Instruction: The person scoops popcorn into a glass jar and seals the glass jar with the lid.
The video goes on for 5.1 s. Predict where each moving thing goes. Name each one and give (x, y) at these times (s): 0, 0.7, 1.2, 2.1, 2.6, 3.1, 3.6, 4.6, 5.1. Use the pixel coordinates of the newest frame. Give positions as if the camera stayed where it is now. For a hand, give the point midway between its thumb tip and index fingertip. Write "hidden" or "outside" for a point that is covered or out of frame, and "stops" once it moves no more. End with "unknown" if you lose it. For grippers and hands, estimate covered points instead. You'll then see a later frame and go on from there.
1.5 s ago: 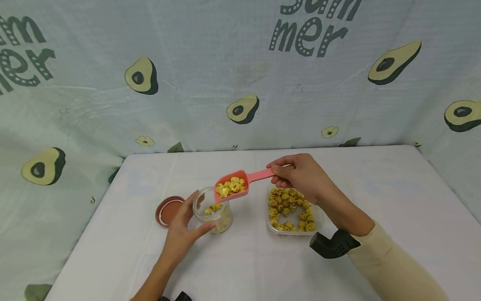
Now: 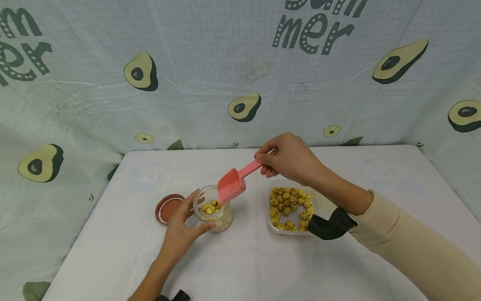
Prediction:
pink plastic scoop: (235, 182) (242, 185) (291, 189) (322, 202) (317, 194) (315, 191) (310, 191) (300, 199) (305, 206)
left hand: (205, 207) (202, 206) (200, 205) (261, 207) (274, 208) stops
right hand: (253, 160) (268, 167) (318, 173) (338, 184) (320, 181) (317, 182) (325, 179) (320, 185) (326, 192)

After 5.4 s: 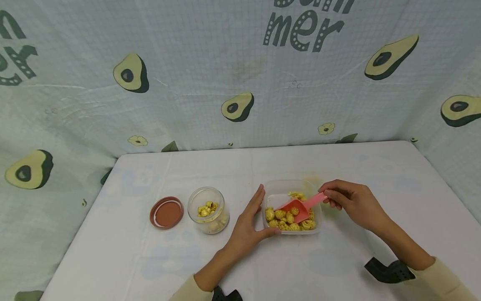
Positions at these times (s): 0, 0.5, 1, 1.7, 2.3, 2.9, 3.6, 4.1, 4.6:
right hand: (320, 193) (320, 201) (316, 205) (320, 200) stops

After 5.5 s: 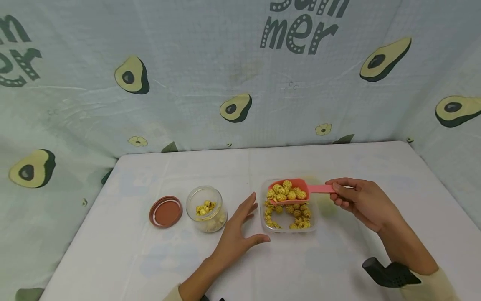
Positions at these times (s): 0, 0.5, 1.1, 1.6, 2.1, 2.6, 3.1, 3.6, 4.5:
pink plastic scoop: (296, 190) (276, 184) (246, 182) (232, 183) (229, 183) (226, 184) (222, 182) (220, 181) (244, 177)
left hand: (260, 215) (215, 227) (191, 207) (195, 209) (195, 208) (194, 208) (194, 208) (194, 209) (189, 210)
right hand: (327, 184) (307, 175) (276, 171) (261, 169) (254, 166) (248, 162) (238, 158) (233, 157) (269, 160)

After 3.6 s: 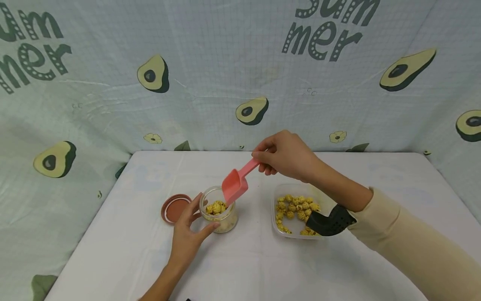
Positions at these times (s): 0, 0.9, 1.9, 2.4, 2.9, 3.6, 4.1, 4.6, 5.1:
pink plastic scoop: (238, 182) (261, 179) (314, 187) (315, 190) (317, 192) (319, 207) (319, 213) (311, 218) (305, 219)
left hand: (208, 208) (204, 209) (273, 215) (282, 217) (282, 218) unknown
right hand: (251, 159) (288, 164) (333, 174) (323, 183) (322, 177) (326, 179) (337, 191) (336, 205) (329, 211)

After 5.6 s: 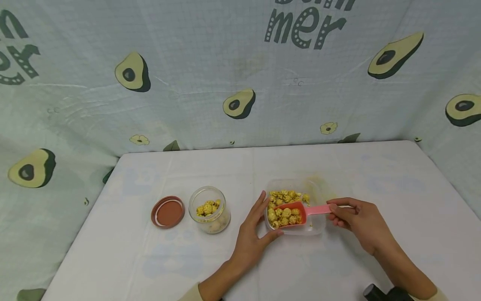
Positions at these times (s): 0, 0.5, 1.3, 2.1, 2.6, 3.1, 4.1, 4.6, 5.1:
pink plastic scoop: (298, 213) (300, 214) (297, 215) (298, 215) (296, 213) (304, 210) (285, 188) (254, 181) (236, 180)
right hand: (326, 203) (329, 203) (325, 205) (327, 203) (324, 203) (332, 202) (317, 180) (287, 171) (268, 166)

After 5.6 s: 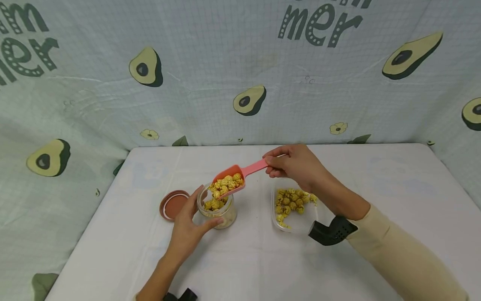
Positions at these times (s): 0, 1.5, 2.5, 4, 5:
pink plastic scoop: (234, 178) (249, 175) (325, 210) (305, 199) (310, 211)
left hand: (209, 202) (205, 202) (244, 216) (278, 211) (278, 212)
right hand: (262, 159) (276, 155) (348, 197) (330, 194) (333, 201)

